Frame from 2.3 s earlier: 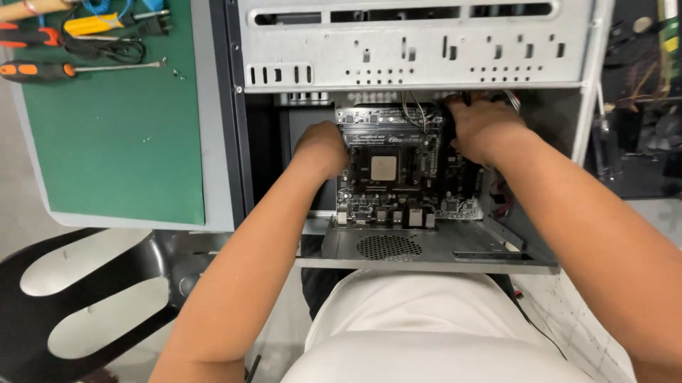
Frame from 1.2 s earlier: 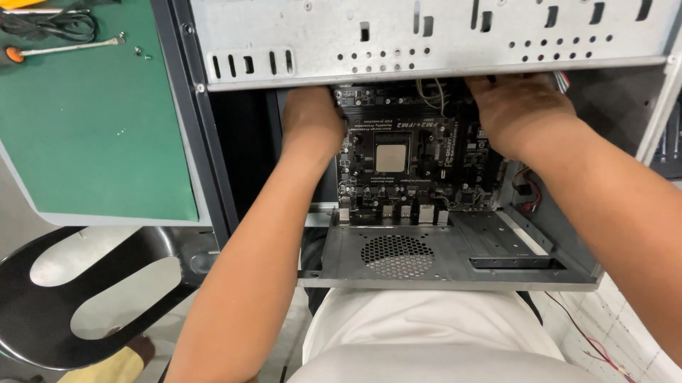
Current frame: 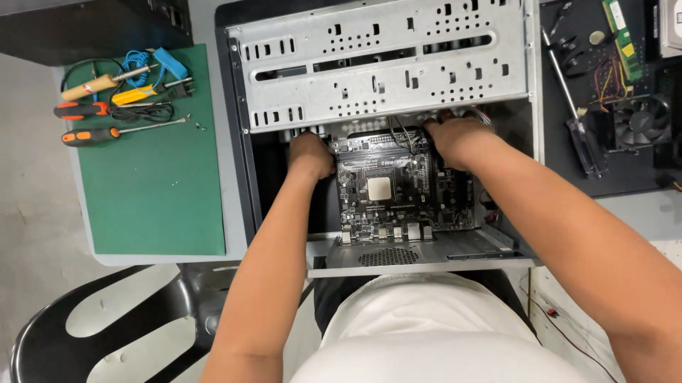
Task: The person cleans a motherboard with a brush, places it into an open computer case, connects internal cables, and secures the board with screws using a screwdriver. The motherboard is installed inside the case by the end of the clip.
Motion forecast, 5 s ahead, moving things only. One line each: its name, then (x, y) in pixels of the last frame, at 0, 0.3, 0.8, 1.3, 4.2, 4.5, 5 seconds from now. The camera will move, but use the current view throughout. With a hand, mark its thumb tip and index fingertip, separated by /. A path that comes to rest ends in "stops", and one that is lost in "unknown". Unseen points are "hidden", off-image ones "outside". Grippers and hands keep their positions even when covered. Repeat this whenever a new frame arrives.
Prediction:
black motherboard: (403, 184) (403, 186) (405, 184) (404, 186) (324, 228) stops
long screwdriver with clear purple handle: (572, 110) (572, 110) (572, 110) (572, 110) (456, 265) (418, 293) (366, 311)
small metal screw: hidden hidden hidden hidden (167, 291) (191, 285) (203, 270)
left hand: (332, 160)/(320, 157) (331, 159)/(319, 156) (341, 160)/(322, 158) (334, 154)/(325, 159) (180, 301)/(156, 287) (195, 291)/(183, 280) (205, 275)/(191, 261)
right hand: (460, 153)/(434, 126) (459, 155)/(435, 126) (462, 150)/(438, 126) (463, 147)/(440, 126) (520, 247)/(519, 295) (488, 279)/(470, 334) (463, 282)/(424, 348)

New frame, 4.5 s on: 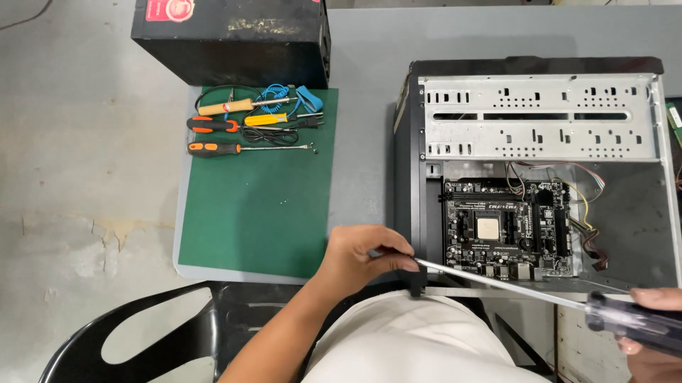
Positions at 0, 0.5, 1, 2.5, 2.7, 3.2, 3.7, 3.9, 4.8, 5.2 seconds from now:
long screwdriver with clear purple handle: (575, 305) (584, 298) (562, 286) (516, 183) (513, 183) (500, 186) (491, 176) (492, 182) (477, 170) (475, 175)
small metal screw: (411, 259) (406, 251) (390, 242) hidden hidden hidden hidden hidden hidden hidden
left hand: (413, 266)/(406, 253) (407, 256)/(394, 241) (416, 260)/(404, 238) (419, 217)/(401, 177) stops
right hand: (633, 300)/(630, 350) (659, 283)/(651, 333) (658, 305)/(616, 281) (549, 174)/(569, 170) (543, 173)/(563, 169) (511, 188)/(537, 165) (503, 182)/(507, 155) (495, 187)/(503, 163) (481, 176)/(502, 149) (487, 173)/(510, 161)

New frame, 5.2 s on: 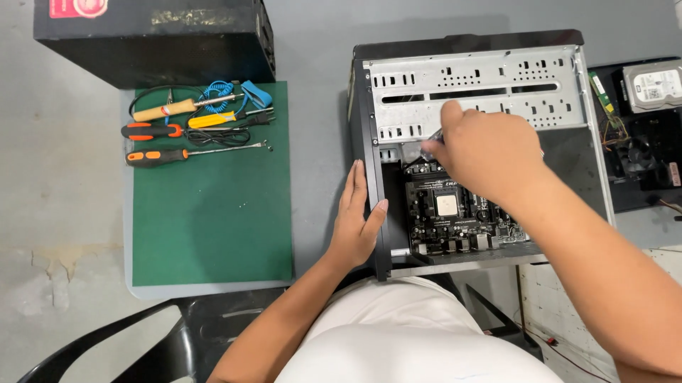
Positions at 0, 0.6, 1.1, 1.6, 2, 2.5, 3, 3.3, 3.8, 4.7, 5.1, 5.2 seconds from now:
long screwdriver with clear purple handle: (429, 149) (434, 139) (437, 148) (434, 145) (443, 146) (437, 142) (441, 141) (437, 136) (447, 141) (472, 151) (580, 228) (583, 239)
small metal screw: hidden hidden hidden hidden hidden hidden hidden hidden hidden (284, 154) (397, 205) (401, 212)
left hand: (384, 200)/(359, 161) (383, 200)/(361, 162) (383, 201)/(361, 162) (384, 201)/(361, 162) (382, 196)/(362, 157) (381, 196)/(362, 158) (382, 193)/(362, 157) (311, 181)/(317, 169) (272, 152)/(265, 147) (301, 152)/(295, 148) (397, 212)/(389, 196) (406, 222)/(399, 206)
right hand: (442, 146)/(462, 132) (444, 133)/(449, 112) (440, 132)/(469, 119) (437, 135)/(457, 126) (448, 131)/(474, 119) (457, 141)/(462, 125) (439, 131)/(481, 124) (447, 132)/(468, 123) (454, 149)/(470, 120) (482, 146)/(492, 137) (646, 222)/(629, 227) (649, 260)/(643, 224)

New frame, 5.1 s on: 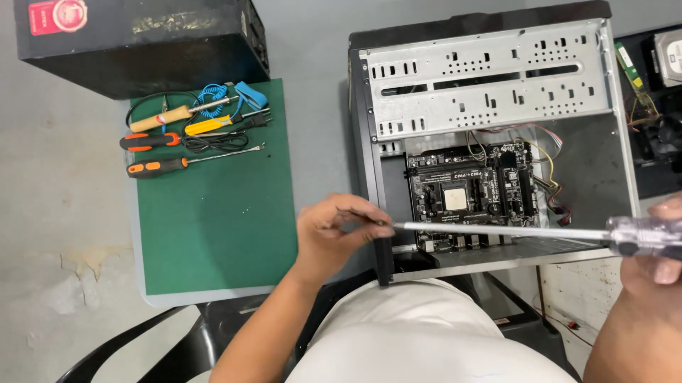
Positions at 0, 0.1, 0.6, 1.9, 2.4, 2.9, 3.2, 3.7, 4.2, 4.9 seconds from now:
long screwdriver with clear purple handle: (591, 234) (595, 244) (598, 255) hidden (540, 234) (475, 229) (476, 228) (474, 232) (459, 243) (449, 242)
small metal screw: (387, 224) (390, 233) (397, 246) (419, 234) hidden hidden hidden hidden hidden hidden
left hand: (387, 230)/(377, 216) (396, 243)/(387, 227) (400, 257)/(386, 235) (411, 228)/(413, 225) (386, 210)/(378, 159) stops
right hand: (666, 228)/(646, 235) (669, 268)/(663, 230) outside unknown

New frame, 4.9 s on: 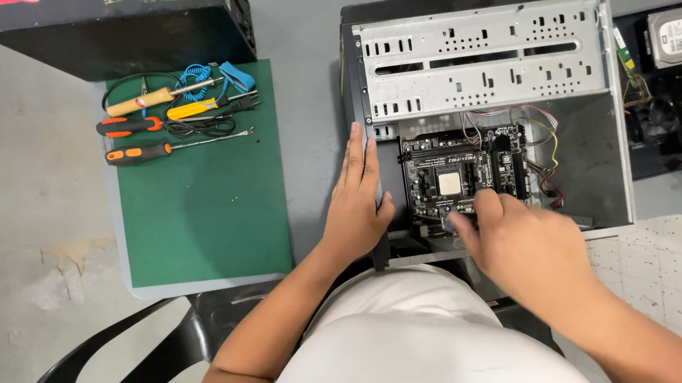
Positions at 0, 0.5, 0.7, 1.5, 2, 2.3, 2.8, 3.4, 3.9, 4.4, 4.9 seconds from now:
long screwdriver with clear purple handle: (450, 222) (448, 221) (450, 217) (455, 214) (456, 220) (451, 218) (457, 218) (456, 227) (460, 231) (462, 237) (457, 232)
left hand: (382, 192)/(374, 139) (382, 192)/(377, 142) (381, 191)/(379, 143) (382, 191)/(380, 143) (382, 190)/(380, 143) (383, 190)/(380, 142) (382, 189)/(380, 142) (383, 190)/(381, 142) (278, 156)/(269, 138) (249, 133)/(247, 131) (243, 130)/(239, 129)
right hand: (454, 217)/(496, 226) (449, 219)/(491, 226) (470, 228)/(481, 213) (468, 235)/(465, 197) (521, 251)/(474, 214) (468, 243)/(463, 214) (469, 239)/(486, 211) (466, 246)/(472, 223) (483, 251)/(478, 237) (481, 254)/(472, 235) (468, 255)/(467, 247)

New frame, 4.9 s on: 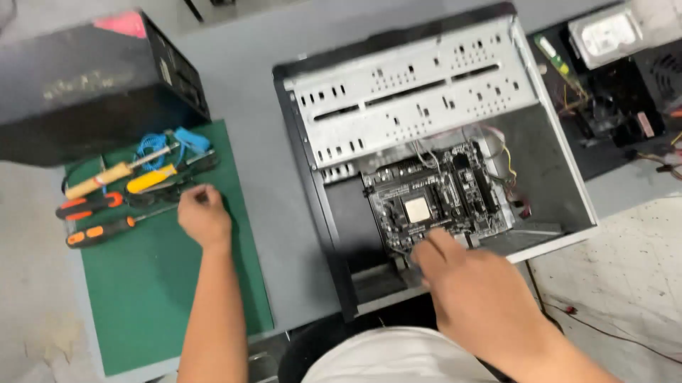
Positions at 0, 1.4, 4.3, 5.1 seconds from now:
long screwdriver with clear purple handle: (416, 259) (673, 182) (659, 192) (592, 197)
small metal screw: hidden (551, 213) (517, 204) (528, 203)
left hand: (207, 190)/(204, 189) (551, 225)/(534, 200) (464, 212)/(452, 190) (446, 217)/(436, 207)
right hand: (431, 280)/(428, 272) outside outside (607, 184)/(617, 181)

